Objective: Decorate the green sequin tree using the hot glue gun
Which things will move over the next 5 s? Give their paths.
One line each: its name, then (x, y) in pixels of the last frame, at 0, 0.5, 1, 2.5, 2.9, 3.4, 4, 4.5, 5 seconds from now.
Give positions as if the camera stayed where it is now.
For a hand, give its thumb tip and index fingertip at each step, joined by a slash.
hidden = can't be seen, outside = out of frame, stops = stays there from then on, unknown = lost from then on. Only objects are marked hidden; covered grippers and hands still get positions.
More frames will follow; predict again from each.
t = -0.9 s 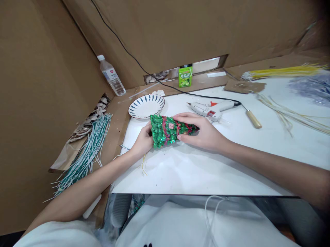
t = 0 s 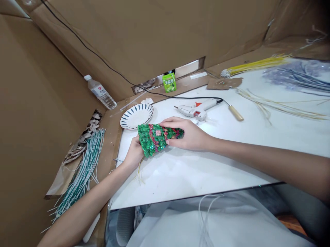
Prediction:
white hot glue gun: (196, 110) (196, 110) (194, 111) (193, 132) stops
left hand: (157, 143)/(156, 133) (157, 143)/(155, 134) (157, 143)/(156, 140) stops
right hand: (170, 141)/(158, 126) (181, 120)/(168, 112) (210, 108)/(200, 106) (190, 114)/(195, 111) (194, 112)/(196, 113) (195, 112)/(197, 114) (195, 113)/(197, 114) (193, 112)/(197, 112) (190, 118)/(198, 114)

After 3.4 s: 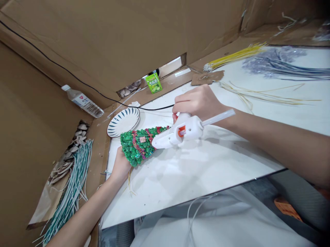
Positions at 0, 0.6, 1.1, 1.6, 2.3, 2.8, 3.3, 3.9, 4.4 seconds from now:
white hot glue gun: (179, 132) (179, 132) (180, 132) (179, 134) (179, 112) (177, 106) (184, 110) stops
right hand: (176, 113)/(180, 114) (177, 114)/(179, 115) (174, 113)/(179, 113) (172, 120)/(181, 115) (175, 108)/(180, 105) (187, 104)/(183, 96) (195, 107)/(189, 97) (198, 110)/(188, 100) (210, 91)/(212, 86)

